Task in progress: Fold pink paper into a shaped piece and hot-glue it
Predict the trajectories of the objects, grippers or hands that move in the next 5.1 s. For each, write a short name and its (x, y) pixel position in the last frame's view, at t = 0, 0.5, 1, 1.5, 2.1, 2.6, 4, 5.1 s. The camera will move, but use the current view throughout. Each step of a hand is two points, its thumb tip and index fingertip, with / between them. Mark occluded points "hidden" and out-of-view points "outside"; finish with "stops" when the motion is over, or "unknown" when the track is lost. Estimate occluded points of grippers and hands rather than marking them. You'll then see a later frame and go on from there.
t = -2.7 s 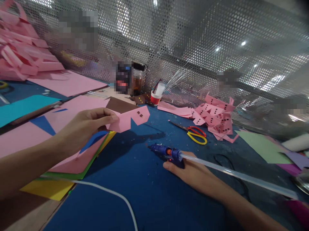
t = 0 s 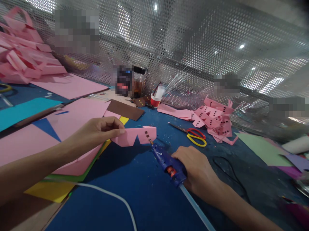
notched pink paper strip with brown dots: (135, 135) (135, 135) (136, 135) (136, 135) (136, 135) (136, 135) (140, 140) (169, 155)
blue hot glue gun: (169, 165) (169, 165) (169, 164) (169, 164) (169, 164) (169, 164) (189, 140) (207, 145)
left hand: (126, 131)/(123, 132) (127, 132)/(123, 133) (127, 131)/(122, 133) (125, 131)/(122, 132) (126, 131)/(122, 133) (126, 131)/(123, 133) (133, 136)/(128, 138) (151, 152)/(148, 151)
right hand: (176, 167)/(171, 163) (174, 167)/(171, 162) (176, 167)/(171, 163) (175, 167)/(172, 164) (176, 166)/(171, 164) (176, 167)/(171, 164) (179, 147)/(181, 151) (196, 153)/(194, 154)

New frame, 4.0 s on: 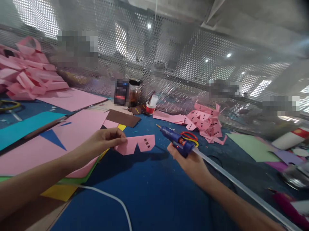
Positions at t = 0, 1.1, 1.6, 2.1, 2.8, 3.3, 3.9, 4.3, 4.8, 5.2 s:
notched pink paper strip with brown dots: (136, 143) (162, 154) (162, 154) (160, 148) stops
blue hot glue gun: (178, 141) (193, 143) (193, 144) (168, 173) stops
left hand: (129, 140)/(125, 142) (146, 152)/(143, 152) stops
right hand: (169, 147)/(172, 151) (184, 151)/(184, 153) (185, 152)/(184, 154) (168, 181)/(170, 176) (175, 181)/(174, 181) stops

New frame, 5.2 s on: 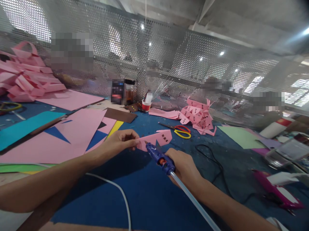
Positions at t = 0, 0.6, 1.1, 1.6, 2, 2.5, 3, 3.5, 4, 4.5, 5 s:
notched pink paper strip with brown dots: (154, 139) (154, 138) (154, 138) (154, 138) (154, 137) (146, 125) (134, 116) (136, 119) stops
blue hot glue gun: (161, 159) (161, 159) (161, 159) (161, 159) (162, 158) (170, 146) (170, 146) (166, 149) stops
left hand: (143, 141)/(139, 143) (142, 141)/(139, 143) (142, 141)/(139, 144) (142, 141)/(139, 143) (141, 140)/(138, 142) (133, 130)/(132, 131) (122, 120)/(120, 123) (123, 124)/(122, 125) (124, 124)/(122, 125) stops
right hand: (166, 164)/(166, 164) (167, 164)/(168, 165) (165, 164)/(168, 165) (165, 163)/(168, 165) (164, 164)/(166, 162) (165, 155)/(171, 160) (165, 154)/(168, 157) (161, 156)/(164, 159) (161, 156)/(161, 153) (160, 156)/(161, 153) (161, 155)/(163, 156)

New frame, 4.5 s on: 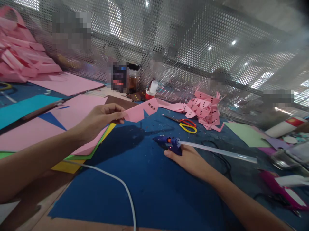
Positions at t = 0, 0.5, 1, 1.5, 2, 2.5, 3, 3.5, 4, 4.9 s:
notched pink paper strip with brown dots: (141, 110) (142, 110) (148, 120) (155, 130) stops
blue hot glue gun: (169, 142) (171, 141) (175, 144) (168, 151) (165, 153) stops
left hand: (127, 115)/(126, 116) (128, 115)/(126, 117) (135, 122)/(132, 124) (141, 132)/(137, 134) (141, 133)/(139, 136) (141, 133)/(138, 136) stops
right hand: (166, 150)/(165, 147) (167, 150)/(167, 150) (168, 153)/(170, 154) (165, 158)/(169, 157) (166, 160)/(167, 157) (166, 160)/(166, 158) (166, 161)/(167, 158) (166, 160)/(168, 157) stops

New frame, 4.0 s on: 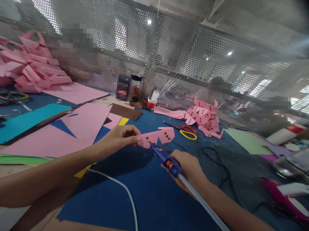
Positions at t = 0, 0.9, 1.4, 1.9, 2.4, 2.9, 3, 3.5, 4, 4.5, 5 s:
notched pink paper strip with brown dots: (156, 136) (156, 136) (156, 136) (156, 136) (154, 134) (148, 123) (147, 122) (147, 123) (147, 124) (148, 124) (152, 130)
blue hot glue gun: (167, 160) (166, 160) (167, 161) (167, 161) (173, 153) (180, 146) (182, 146) (182, 152) (181, 153) (182, 151) (181, 149)
left hand: (143, 138)/(140, 140) (143, 138)/(140, 140) (143, 138)/(140, 140) (143, 138)/(139, 140) (142, 136)/(138, 138) (136, 127)/(135, 129) (135, 127)/(134, 128) (135, 127)/(133, 128) (136, 128)/(134, 129) (136, 129)/(135, 130) (141, 133)/(138, 135)
right hand: (166, 166)/(170, 164) (168, 166)/(171, 165) (169, 165)/(171, 166) (169, 165)/(172, 166) (168, 160)/(175, 165) (173, 154)/(174, 157) (175, 154)/(177, 156) (180, 160)/(178, 156) (179, 161)/(177, 154) (179, 160)/(177, 155) (173, 158)/(175, 160)

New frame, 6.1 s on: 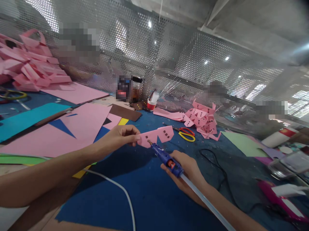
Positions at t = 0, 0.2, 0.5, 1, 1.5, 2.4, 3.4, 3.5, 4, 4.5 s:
blue hot glue gun: (168, 160) (168, 162) (167, 163) stops
right hand: (165, 166)/(168, 164) (168, 168)/(168, 163) (171, 168)/(168, 165) stops

